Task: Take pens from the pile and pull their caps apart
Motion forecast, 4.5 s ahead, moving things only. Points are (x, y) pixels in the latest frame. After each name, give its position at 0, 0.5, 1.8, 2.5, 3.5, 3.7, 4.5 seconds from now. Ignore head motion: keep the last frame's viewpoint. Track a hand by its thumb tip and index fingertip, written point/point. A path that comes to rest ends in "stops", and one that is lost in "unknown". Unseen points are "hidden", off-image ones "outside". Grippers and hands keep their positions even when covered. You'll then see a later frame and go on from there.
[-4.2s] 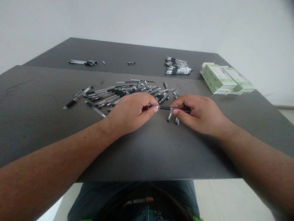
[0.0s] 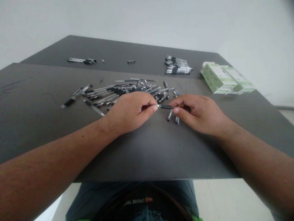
clear pen with black grip: (173, 108) (174, 109) (174, 109) (174, 109) (180, 97) (180, 96) (180, 94)
left hand: (155, 107)/(154, 109) (155, 108)/(154, 110) (155, 108)/(155, 111) (156, 108)/(154, 111) (152, 106)/(155, 109) (148, 101)/(150, 103) (128, 62)/(130, 58)
right hand: (174, 110)/(171, 110) (173, 111)/(171, 113) (174, 112)/(172, 112) (173, 112)/(173, 112) (180, 100)/(179, 101) (180, 98)/(180, 100) (179, 96)/(179, 98)

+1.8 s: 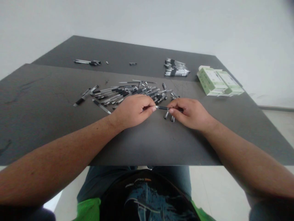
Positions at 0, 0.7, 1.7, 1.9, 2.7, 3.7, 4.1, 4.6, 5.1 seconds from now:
clear pen with black grip: (170, 109) (169, 109) (175, 98) (175, 97) (176, 96) (175, 100) (172, 103) (169, 106) (168, 108)
clear pen cap with black clip: (133, 64) (133, 64) (133, 64) (133, 64) (131, 63) (143, 89) (147, 98) (150, 103) (151, 107)
left hand: (154, 108)/(153, 110) (154, 108)/(153, 110) (151, 106)/(153, 108) (148, 101)/(149, 104) (130, 64)/(132, 60) (143, 94)/(145, 91) (145, 101)/(148, 98) (149, 105)/(153, 103) (151, 108)/(154, 105)
right hand: (170, 111)/(168, 111) (169, 111)/(169, 111) (175, 101)/(175, 102) (175, 100)/(175, 100) (175, 98)/(175, 99) (173, 102)/(172, 103) (172, 105)/(169, 105) (169, 108)/(167, 108) (169, 110)/(167, 111)

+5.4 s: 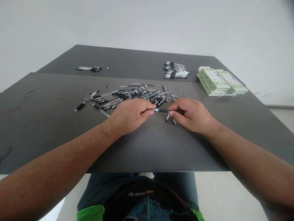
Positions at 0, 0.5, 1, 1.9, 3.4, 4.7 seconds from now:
clear pen with black grip: (169, 111) (168, 113) (166, 113) (159, 102) (159, 104) (151, 65)
clear pen cap with black clip: (152, 110) (152, 112) (151, 112) (145, 101) (149, 104) (144, 64)
left hand: (152, 111)/(154, 108) (152, 112)/(156, 110) (151, 113)/(157, 111) (146, 105)/(148, 102) (148, 107)/(150, 98) unknown
right hand: (170, 112)/(169, 115) (168, 114)/(170, 117) (167, 115)/(165, 116) (173, 101)/(175, 107) (171, 107)/(167, 106) (155, 65)/(155, 64)

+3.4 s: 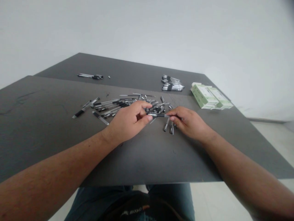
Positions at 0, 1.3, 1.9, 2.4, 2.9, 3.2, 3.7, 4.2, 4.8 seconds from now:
clear pen with black grip: (160, 115) (151, 77) stops
clear pen cap with black clip: (151, 114) (144, 76) stops
right hand: (170, 118)/(166, 117) (154, 77)/(154, 76) (176, 91)/(173, 89) (187, 105)/(185, 102) (186, 105)/(184, 103) (185, 107)/(182, 105) (182, 110)/(179, 110) (182, 110)/(179, 109) (185, 108)/(183, 107)

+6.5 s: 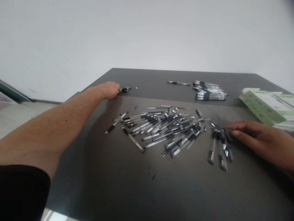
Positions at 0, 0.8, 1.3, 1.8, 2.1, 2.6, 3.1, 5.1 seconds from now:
small bunch of pens: (121, 90) (120, 90) (117, 88) (122, 88) (155, 128) (196, 153) (202, 161) (191, 164)
left hand: (118, 93)/(118, 92) (118, 95)/(117, 93) (117, 92)/(115, 91) (121, 94)/(119, 93) (147, 132)/(146, 132) (181, 153)/(178, 148) (191, 160)/(185, 148) unknown
right hand: (232, 133)/(225, 130) (229, 134)/(222, 131) (229, 134)/(221, 131) (229, 132)/(221, 129) (227, 131)/(219, 128) (226, 129)/(217, 126) (225, 129)/(217, 126) (231, 130)/(227, 127)

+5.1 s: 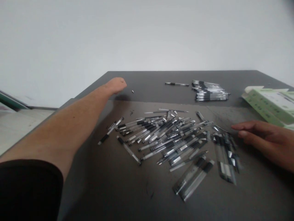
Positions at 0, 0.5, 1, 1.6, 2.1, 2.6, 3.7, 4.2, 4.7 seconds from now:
right hand: (237, 133)/(232, 130) (236, 133)/(229, 130) (236, 133)/(229, 130) (234, 131)/(225, 128) (232, 129)/(224, 127) (233, 127)/(226, 124) (232, 126)/(224, 121) stops

